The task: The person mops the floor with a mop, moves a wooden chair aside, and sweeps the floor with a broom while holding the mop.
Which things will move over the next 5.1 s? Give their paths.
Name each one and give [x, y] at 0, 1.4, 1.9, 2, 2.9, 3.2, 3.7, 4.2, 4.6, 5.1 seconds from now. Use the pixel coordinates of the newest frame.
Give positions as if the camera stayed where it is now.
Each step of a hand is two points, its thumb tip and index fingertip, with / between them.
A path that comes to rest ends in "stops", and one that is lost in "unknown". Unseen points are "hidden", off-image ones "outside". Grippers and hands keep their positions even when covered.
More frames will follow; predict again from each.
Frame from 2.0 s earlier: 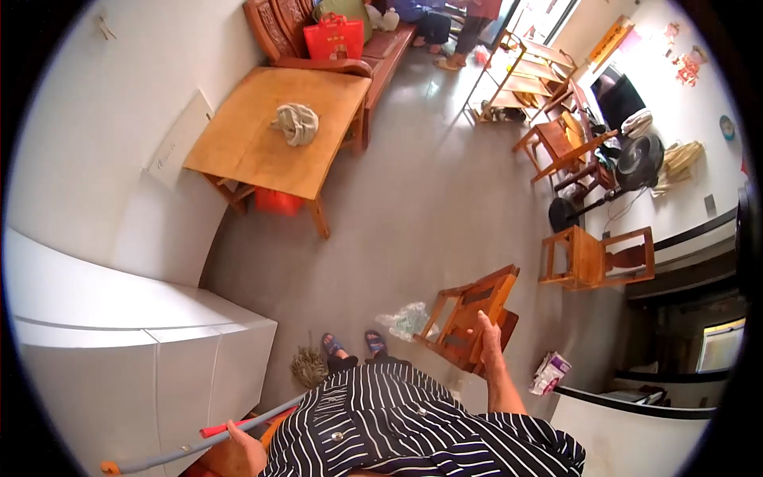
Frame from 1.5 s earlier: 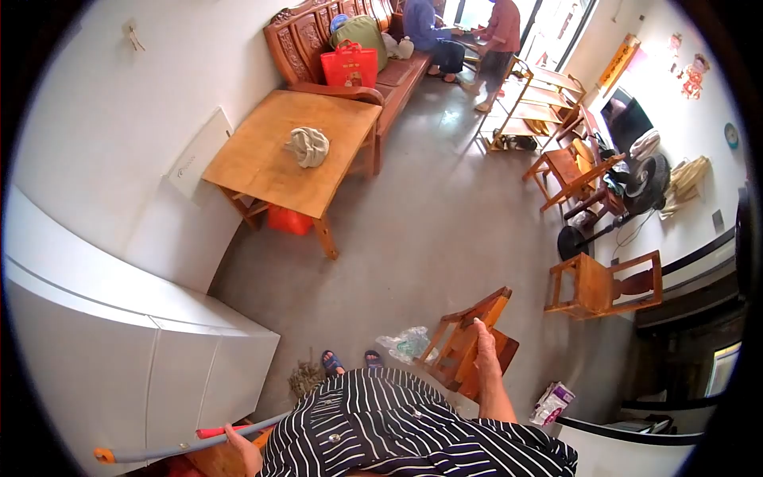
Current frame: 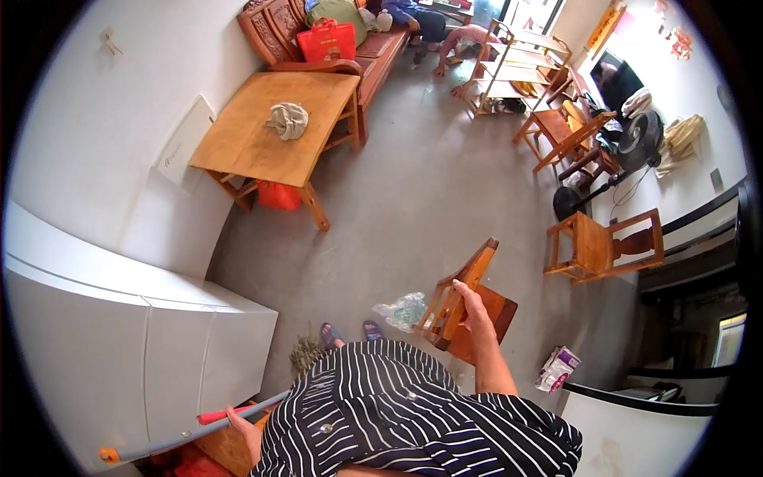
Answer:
wooden slat-back chair: [467, 310] [469, 303] [421, 276] [411, 270] [270, 249] [255, 246] [224, 242] [220, 250] [221, 241] [220, 238]
gray-handled string mop: [238, 416] [247, 417] [241, 421] [239, 422] [223, 430] [233, 444] [232, 415] [225, 399] [219, 398] [219, 392]
red-handled yellow broom: [244, 411] [260, 406] [252, 409] [248, 410] [233, 406] [237, 411] [230, 388] [223, 372] stops
left hand: [235, 413]/[230, 409] [229, 412]/[225, 409] [224, 416]/[221, 417] [222, 416]/[219, 417] [219, 416]/[215, 417] [229, 426]/[224, 429] [227, 404]/[224, 409] [223, 387]/[219, 392] [217, 380]/[214, 387] [218, 381]/[215, 386]
right hand: [458, 282]/[456, 288] [488, 289]/[485, 286] [429, 263]/[424, 258] [398, 253]/[393, 250] [189, 205]/[193, 205] [165, 204]/[174, 203] [138, 208]/[153, 209] [130, 209]/[144, 209] [136, 202]/[150, 201] [139, 207]/[151, 196]

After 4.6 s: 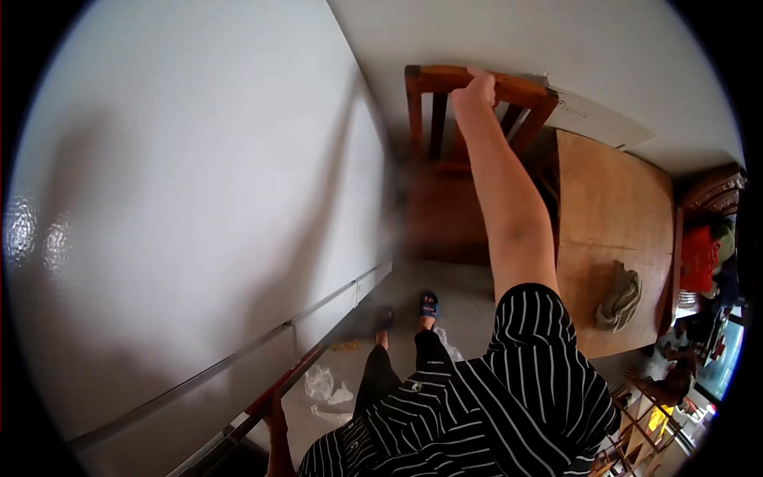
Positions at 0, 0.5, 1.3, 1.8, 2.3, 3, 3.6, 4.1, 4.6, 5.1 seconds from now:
gray-handled string mop: [262, 415] [266, 403] [258, 396] [259, 404] [270, 436] [289, 459] [254, 446] [247, 445] [253, 445] [233, 462]
red-handled yellow broom: [292, 373] [292, 370] [292, 367] [283, 400] [285, 430] [294, 447] [261, 438] [252, 438] [263, 437] [262, 444]
left hand: [277, 392]/[267, 384] [277, 389]/[268, 381] [271, 381]/[264, 372] [278, 399]/[271, 395] [284, 436]/[275, 426] [299, 465]/[290, 461] [261, 454]/[249, 448] [251, 457]/[240, 448] [253, 454]/[252, 446] [237, 466]/[236, 464]
right hand: [475, 73]/[485, 95] [466, 77]/[492, 88] [451, 222]/[444, 224] [321, 396]/[320, 400] [297, 432]/[289, 424] [291, 437]/[292, 437] [266, 431]/[262, 426] [257, 427]/[254, 427] [258, 432]/[257, 429] [264, 441]/[264, 435]

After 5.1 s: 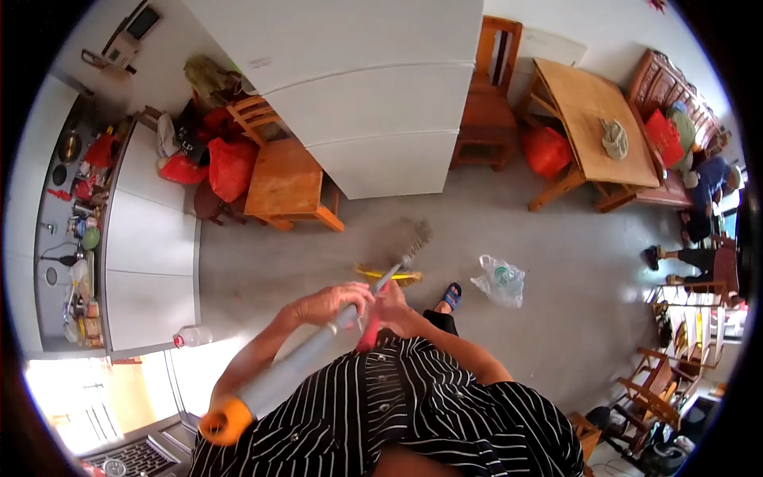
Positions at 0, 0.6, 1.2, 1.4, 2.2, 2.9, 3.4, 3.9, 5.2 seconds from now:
gray-handled string mop: [352, 312] [260, 268] [300, 234] [325, 247] [322, 240] [260, 245] [242, 261] [245, 233] [425, 160]
red-handled yellow broom: [378, 310] [486, 326] [526, 269] [520, 234] [538, 285] [485, 308] [399, 245] [484, 314] [553, 303]
left hand: [357, 325]/[359, 311] [249, 256]/[255, 263] [248, 214]/[259, 231] [296, 226]/[304, 237] [297, 223]/[302, 233] [195, 227]/[199, 250] [192, 233]/[194, 257] [192, 207]/[194, 232] [384, 109]/[377, 134]
right hand: [386, 292]/[382, 290] [491, 337]/[489, 336] [518, 320]/[526, 306] [520, 262]/[522, 252] [545, 319]/[547, 312] [494, 337]/[498, 331] [426, 278]/[423, 265] [493, 351]/[498, 342] [552, 335]/[553, 331]

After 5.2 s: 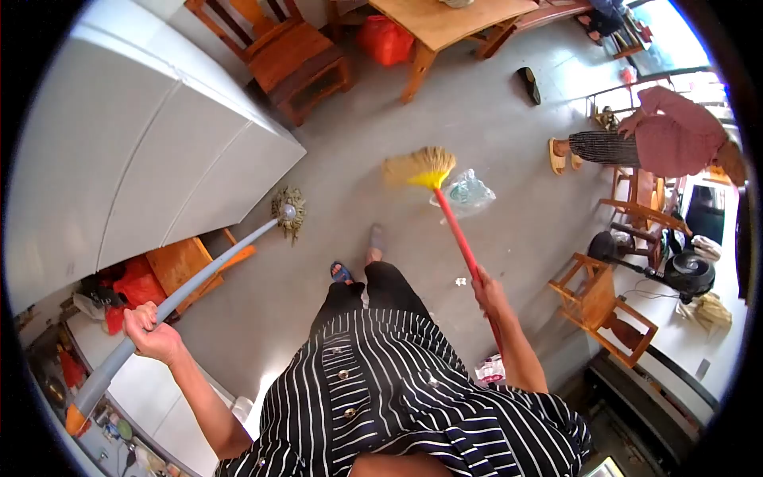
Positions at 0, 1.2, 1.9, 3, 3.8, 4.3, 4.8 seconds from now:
gray-handled string mop: [191, 286] [191, 249] [216, 286] [216, 293] [280, 353] [292, 372] [296, 380]
red-handled yellow broom: [460, 238] [410, 336] [379, 335] [339, 368] [268, 415] [230, 391] [298, 423]
green-tinted plastic bag: [465, 194] [426, 333] [425, 355] [439, 380] stops
crumpled clear plastic bag: [343, 306] [343, 306] [343, 306] [343, 306] [347, 430] [342, 445] [342, 445]
long clear plastic bag: hidden [390, 345] [405, 372] stops
left hand: [126, 310]/[143, 331] [140, 219]/[140, 246] [158, 260]/[154, 282] [167, 265]/[167, 278] [303, 353]/[287, 352] [319, 377]/[302, 374] [325, 387]/[307, 384]
right hand: [475, 279]/[477, 268] [392, 372]/[402, 362] [366, 371]/[369, 365] [325, 398]/[331, 390] [207, 410]/[217, 416] [210, 398]/[214, 395] [273, 426]/[285, 427]

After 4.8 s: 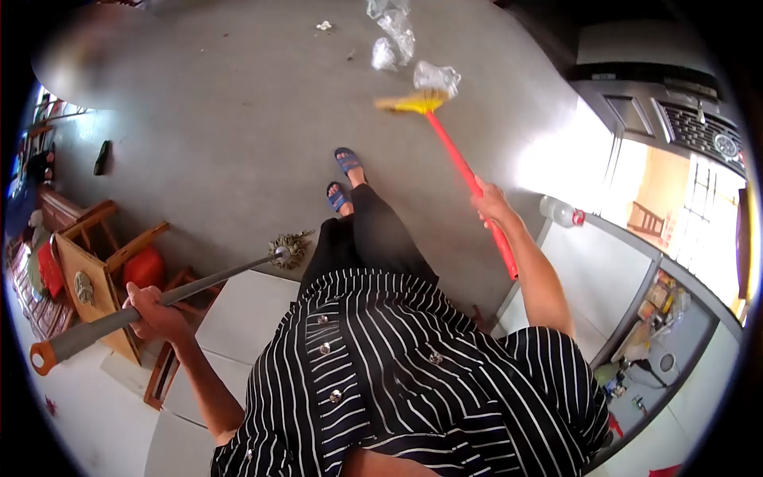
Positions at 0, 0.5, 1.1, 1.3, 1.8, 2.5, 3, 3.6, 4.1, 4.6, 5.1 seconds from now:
gray-handled string mop: [179, 293] [192, 236] [299, 218] [314, 223] [339, 185] [392, 209] [414, 234] [420, 250] [286, 285] [235, 347] [279, 316]
red-handled yellow broom: [459, 161] [489, 243] [533, 300] [521, 284] [523, 237] [527, 335] [528, 319] [508, 346] [500, 296] [503, 203] [450, 174]
crumpled clear plastic bag: [436, 79] [539, 63] [477, 22] stops
left hand: [130, 286]/[147, 298] [158, 197]/[173, 218] [295, 180]/[292, 198] [320, 190]/[315, 208] [350, 157]/[340, 180] [411, 189]/[394, 196] [432, 222]/[411, 224] [438, 230]/[422, 234] [285, 258]/[279, 262] [206, 344]/[207, 342] [251, 314]/[251, 311]
right hand: [476, 202]/[479, 178] [482, 300]/[485, 287] [527, 303]/[525, 305] [517, 289]/[513, 290] [521, 249]/[515, 253] [515, 343]/[513, 344] [526, 329]/[521, 326] [508, 353]/[507, 357] [503, 291]/[500, 282] [507, 230]/[505, 232] [485, 193]/[476, 187]

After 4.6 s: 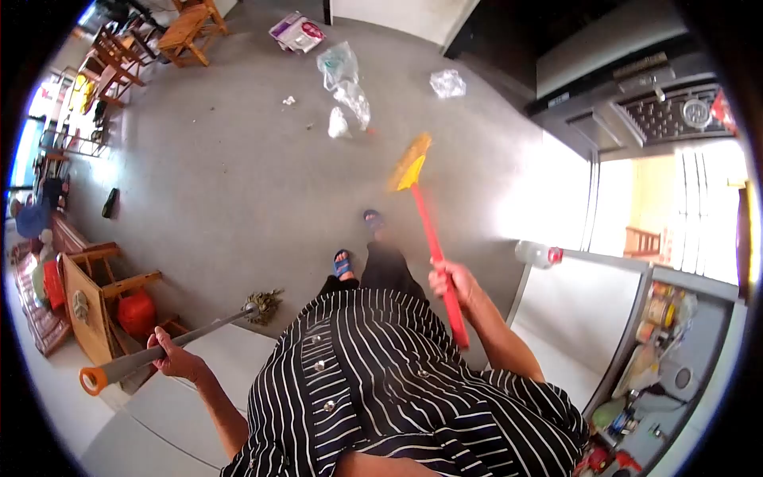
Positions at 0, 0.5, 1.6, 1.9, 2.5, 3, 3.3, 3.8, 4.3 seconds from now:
gray-handled string mop: [179, 341] [216, 322] [225, 323] [223, 348] [182, 344] [167, 329] [166, 311] [165, 300] [170, 314]
red-handled yellow broom: [430, 235] [377, 214] [491, 116] [444, 86] [341, 132] [362, 97] [351, 62] [258, 154] [281, 86]
green-tinted plastic bag: [337, 64] [337, 64] [337, 64] [337, 64] [337, 64] [287, 53] [282, 26] stops
long clear plastic bag: [353, 100] [353, 100] [353, 100] [353, 100] [353, 100] [310, 65] [310, 23] stops
small white plastic wad: [339, 123] [339, 123] [339, 123] [339, 123] [339, 123] [308, 90] [298, 44] [310, 43] [310, 43]
left hand: [156, 330]/[158, 331] [193, 314]/[195, 314] [210, 323]/[210, 325] [208, 347]/[209, 349] [169, 344]/[168, 343] [154, 334]/[154, 332] [152, 317]/[153, 317] [151, 305]/[151, 305] [156, 321]/[157, 321]
right hand: [438, 261]/[437, 263] [412, 228]/[406, 225] [486, 126]/[490, 127] [442, 94]/[449, 96] [389, 148]/[384, 142] [386, 109]/[389, 106] [379, 82]/[376, 76] [284, 154]/[284, 154] [297, 93]/[300, 93]

